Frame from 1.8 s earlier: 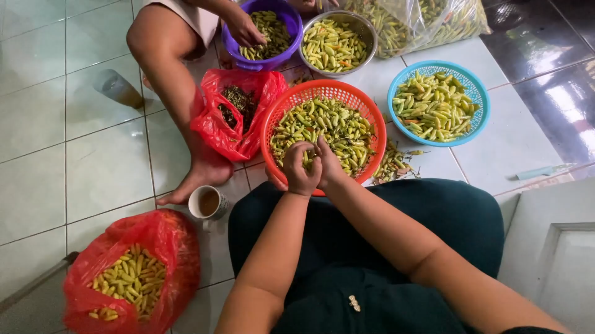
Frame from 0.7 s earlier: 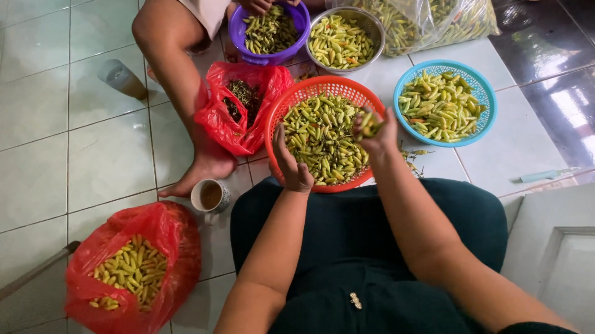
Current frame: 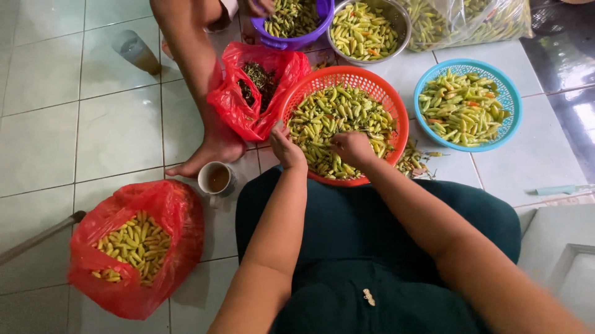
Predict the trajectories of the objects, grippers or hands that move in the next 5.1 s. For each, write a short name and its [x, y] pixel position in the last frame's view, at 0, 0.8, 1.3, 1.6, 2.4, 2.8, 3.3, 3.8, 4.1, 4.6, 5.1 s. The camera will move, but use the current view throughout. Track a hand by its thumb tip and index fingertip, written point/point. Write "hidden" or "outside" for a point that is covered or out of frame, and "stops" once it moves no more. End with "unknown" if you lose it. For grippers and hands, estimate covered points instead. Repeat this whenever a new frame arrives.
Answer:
handful of green chilies: hidden [325, 138] [326, 140] [304, 138] [301, 140] [315, 137] [302, 137] [307, 138] [317, 147] [315, 141] [316, 140]
left hand: [272, 128]/[283, 121] [334, 142]/[332, 139] [338, 138]/[332, 145] [305, 126]/[309, 131] [304, 130]/[307, 135] [327, 133]/[321, 135] [295, 131]/[299, 130] [302, 126]/[308, 130] [327, 133]/[325, 136] [328, 137]/[324, 136] [327, 141]/[323, 138]
right hand: [331, 149]/[333, 144] [331, 133]/[336, 133] [331, 131]/[341, 139] [327, 146]/[333, 139] [321, 153]/[325, 149] [326, 142]/[326, 136] [326, 154]/[322, 139] [332, 139]/[334, 137] [335, 141]/[339, 139] [333, 134]/[334, 135] [331, 138]/[336, 139]

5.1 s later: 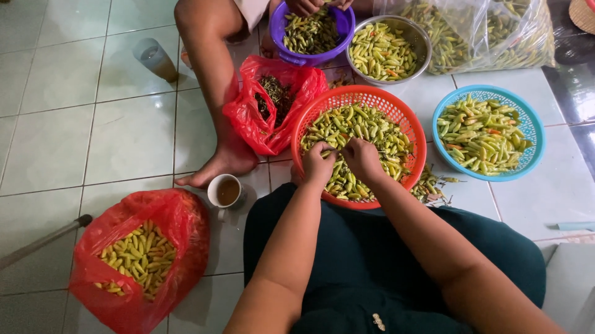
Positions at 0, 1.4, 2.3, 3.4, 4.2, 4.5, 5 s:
left hand: [338, 154]/[335, 151] [319, 139]/[319, 141] [337, 147]/[331, 153] [335, 148]/[333, 148] [345, 155]/[340, 158] [333, 150]/[333, 152] [334, 146]/[332, 145]
right hand: [342, 152]/[347, 153] [350, 148]/[352, 140] [347, 145]/[351, 148] [349, 154]/[350, 149] [344, 146]/[352, 151] [360, 154]/[356, 146] [349, 158]/[350, 158]

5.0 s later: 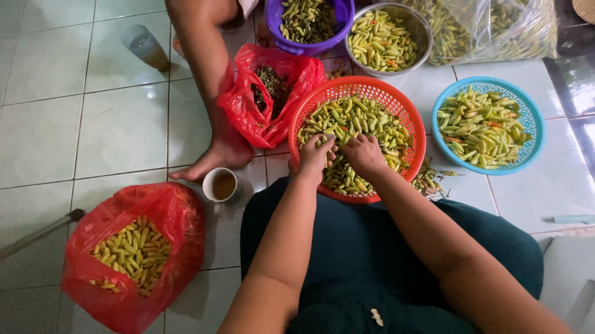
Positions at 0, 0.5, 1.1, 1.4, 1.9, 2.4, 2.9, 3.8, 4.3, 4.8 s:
handful of green chilies: [325, 145] [331, 151] [330, 159] [326, 160] [326, 153] [318, 148] [318, 151] [325, 152] [312, 148] [325, 149]
left hand: [333, 140]/[331, 138] [346, 151]/[340, 150] [335, 144]/[334, 143] [330, 143]/[332, 145] [335, 146]/[332, 145] [324, 139]/[321, 145] [319, 137]/[316, 138] [317, 134]/[319, 143] [311, 136]/[307, 140] [336, 142]/[328, 139]
right hand: [349, 152]/[349, 152] [351, 147]/[352, 149] [354, 155]/[353, 149] [347, 152]/[349, 150] [342, 155]/[342, 151] [349, 140]/[351, 140] [332, 169]/[333, 168] [344, 136]/[340, 132] [338, 148]/[339, 139] [349, 147]/[350, 137]

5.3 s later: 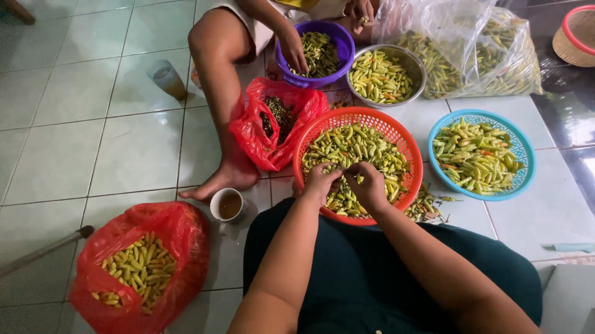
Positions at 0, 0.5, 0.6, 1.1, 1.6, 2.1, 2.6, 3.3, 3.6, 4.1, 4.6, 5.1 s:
handful of green chilies: [330, 173] [336, 175] [335, 175] [326, 176] [320, 173] [329, 174] [324, 172] [332, 175] [331, 173] [322, 174] [445, 133] hidden
left hand: [343, 169]/[336, 164] [350, 179]/[345, 172] [349, 179]/[343, 172] [329, 162]/[328, 159] [323, 160]/[319, 157] [334, 165]/[330, 162] [332, 166]/[326, 167] [340, 163]/[334, 168] [344, 176]/[337, 170] [329, 161]/[326, 162] [454, 107]/[450, 115] [330, 128]/[338, 131]
right hand: [346, 175]/[348, 171] [352, 168]/[355, 171] [353, 169]/[355, 169] [365, 181]/[367, 178] [339, 168]/[348, 158] [354, 174]/[358, 174] [348, 168]/[354, 167] [352, 162]/[350, 161] [351, 171]/[353, 171] [359, 179]/[358, 178] [388, 148]/[396, 150] [406, 142]/[410, 130]

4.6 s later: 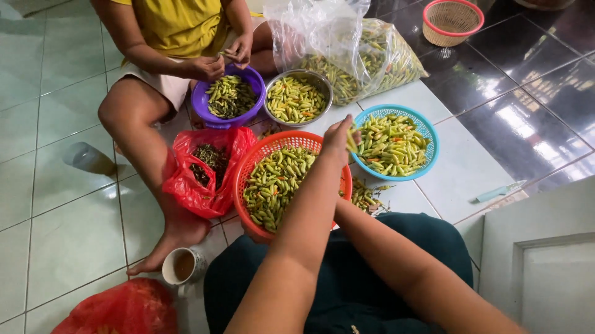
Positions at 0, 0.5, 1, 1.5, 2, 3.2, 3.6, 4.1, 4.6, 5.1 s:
orange plastic colander of chilies: [291, 186] [291, 185] [288, 190] [296, 188] [283, 176] [288, 194] [281, 196] stops
handful of green chilies: hidden hidden hidden hidden hidden hidden [238, 201] [262, 202] [268, 211] [264, 207]
left hand: [349, 115]/[351, 122] [248, 164]/[258, 165] [218, 195]/[219, 196] [243, 200]/[242, 200] [221, 199]/[223, 202] [238, 193]/[229, 201] [242, 195]/[241, 195] [272, 197]/[270, 195] [272, 203]/[275, 204] [265, 197]/[266, 200]
right hand: [307, 167]/[319, 165] [328, 153]/[327, 142] [281, 212]/[270, 194] [341, 159]/[347, 166] [346, 150]/[346, 157] [277, 222]/[273, 220] [281, 225]/[275, 219] [276, 211]/[279, 209] [274, 202]/[281, 202] [291, 206]/[293, 196]

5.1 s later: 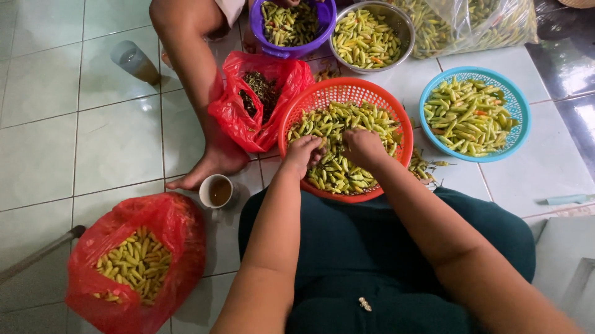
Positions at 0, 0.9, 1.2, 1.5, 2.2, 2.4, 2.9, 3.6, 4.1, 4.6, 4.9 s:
handful of green chilies: [318, 148] [309, 153] [310, 155] [310, 154] [312, 150] [313, 151] [334, 146] [335, 149] [328, 152] [327, 153] [331, 147]
left hand: [321, 138]/[321, 141] [318, 144]/[315, 148] [319, 146]/[316, 147] [321, 145]/[317, 146] [318, 138]/[319, 141] [322, 139]/[320, 142] [343, 137]/[344, 140] [345, 148]/[344, 150] [334, 141]/[334, 144] [337, 149]/[335, 147] [343, 148]/[339, 146]
right hand: [344, 154]/[348, 144] [325, 149]/[327, 147] [324, 149]/[327, 148] [335, 134]/[341, 137] [359, 131]/[363, 123] [359, 131]/[366, 129] [347, 142]/[349, 139] [344, 141]/[347, 139] [366, 146]/[361, 137] [355, 146]/[358, 142] [348, 153]/[351, 153]

